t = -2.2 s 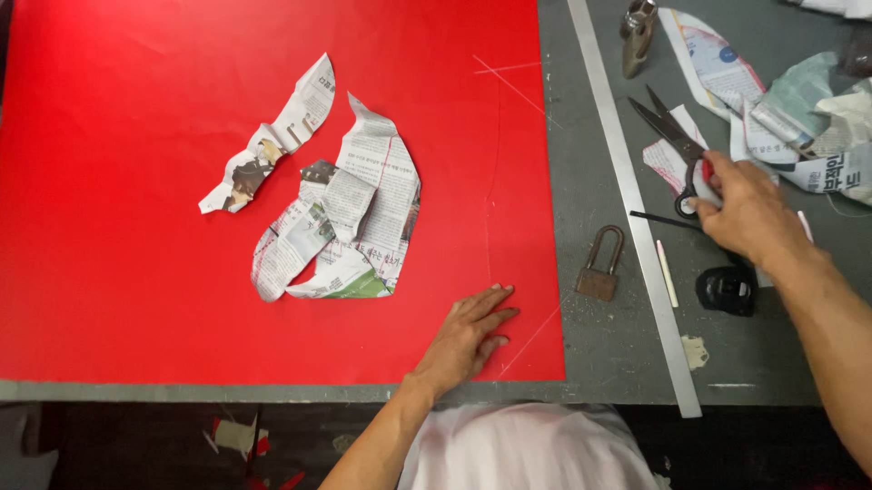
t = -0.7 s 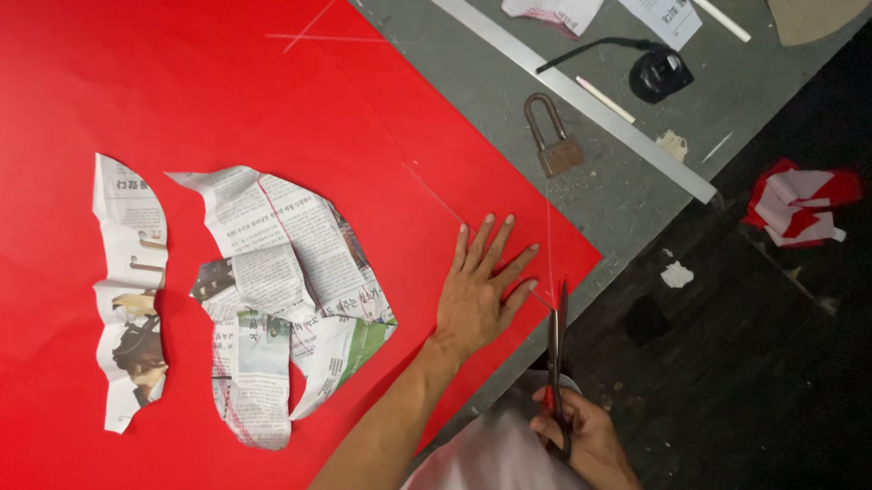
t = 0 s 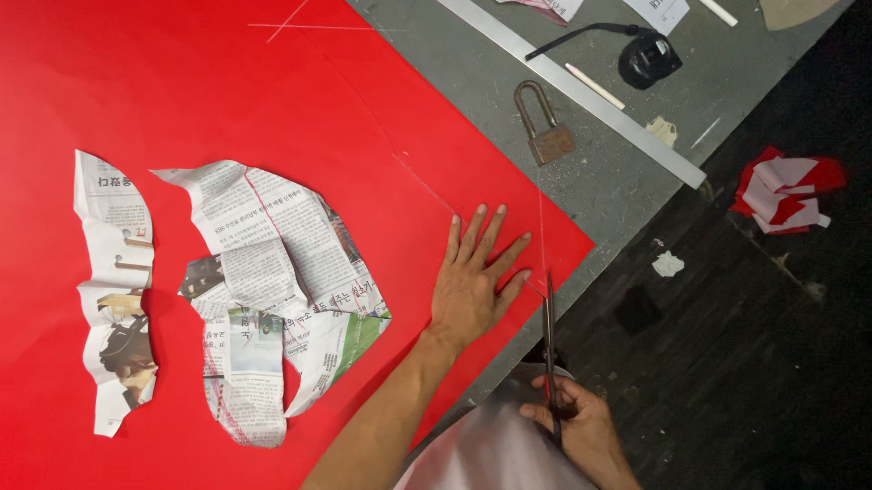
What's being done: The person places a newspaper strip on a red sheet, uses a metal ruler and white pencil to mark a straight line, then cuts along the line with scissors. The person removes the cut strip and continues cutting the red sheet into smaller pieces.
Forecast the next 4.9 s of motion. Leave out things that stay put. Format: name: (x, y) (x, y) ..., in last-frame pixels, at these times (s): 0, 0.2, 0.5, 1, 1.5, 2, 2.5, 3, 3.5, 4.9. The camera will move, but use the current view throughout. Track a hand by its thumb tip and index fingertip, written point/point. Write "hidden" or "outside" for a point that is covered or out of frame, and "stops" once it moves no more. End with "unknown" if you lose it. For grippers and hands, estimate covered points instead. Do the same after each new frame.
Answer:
black scissors with red handle: (550, 351) (549, 350) (547, 356) (543, 352) (546, 345) (547, 332) (548, 316) (549, 303) (548, 286) (572, 171)
left hand: (528, 275)/(527, 235) (527, 275)/(526, 234) (528, 276)/(527, 237) (527, 277)/(526, 236) (528, 275)/(528, 236) (529, 275)/(527, 234) (528, 275)/(527, 233) (528, 272)/(527, 230) (529, 269)/(527, 227) (518, 221)/(507, 179)
right hand: (522, 411)/(535, 390) (522, 411)/(533, 392) (518, 417)/(532, 401) (515, 413)/(528, 397) (516, 405)/(530, 391) (518, 390)/(533, 376) (519, 371)/(530, 359) (519, 355)/(528, 344) (520, 338)/(531, 328) (569, 231)/(571, 211)

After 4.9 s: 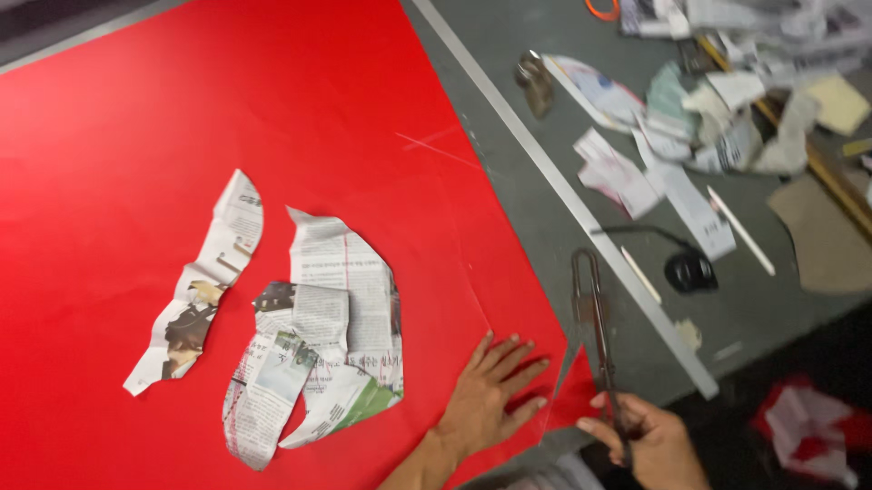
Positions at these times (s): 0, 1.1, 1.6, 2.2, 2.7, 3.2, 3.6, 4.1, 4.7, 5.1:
black scissors with red handle: (605, 370) (525, 87) (524, 84) (522, 78) (521, 81) (514, 90) (512, 86) (500, 92) (494, 92) (570, 145)
red strip with white backing: hidden hidden hidden hidden hidden hidden hidden hidden (504, 206) (512, 230)
left hand: (539, 400)/(542, 358) (504, 171)/(479, 144) (502, 167)/(474, 140) (502, 167)/(473, 140) (501, 168)/(472, 142) (501, 169)/(474, 143) (500, 169)/(472, 143) (503, 169)/(473, 142) (503, 169)/(472, 143) (510, 181)/(492, 167)
right hand: (584, 426)/(592, 406) (574, 98)/(573, 89) (573, 85)/(572, 74) (571, 80)/(568, 67) (568, 84)/(567, 70) (560, 92)/(560, 78) (558, 90)/(556, 77) (546, 100)/(545, 87) (543, 101)/(543, 90) (610, 184)/(587, 171)

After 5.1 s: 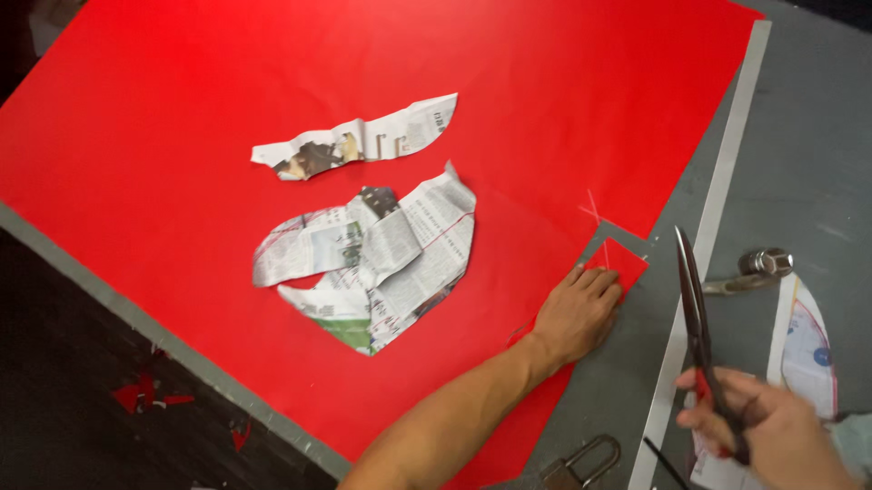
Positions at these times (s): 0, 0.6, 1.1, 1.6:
black scissors with red handle: (702, 351) outside (549, 484) outside
large folded newspaper pattern: (379, 261) (379, 261) (379, 261) (336, 218)
narrow newspaper strip: (361, 140) (361, 140) (361, 140) (337, 134)
red strip with white backing: (565, 347) (560, 269) (460, 347) (451, 328)
left hand: (615, 313)/(616, 287) (528, 442)/(517, 426) (374, 467)/(386, 459) (391, 307)/(406, 276)
right hand: (689, 418)/(687, 383) outside outside (426, 483)/(468, 456)

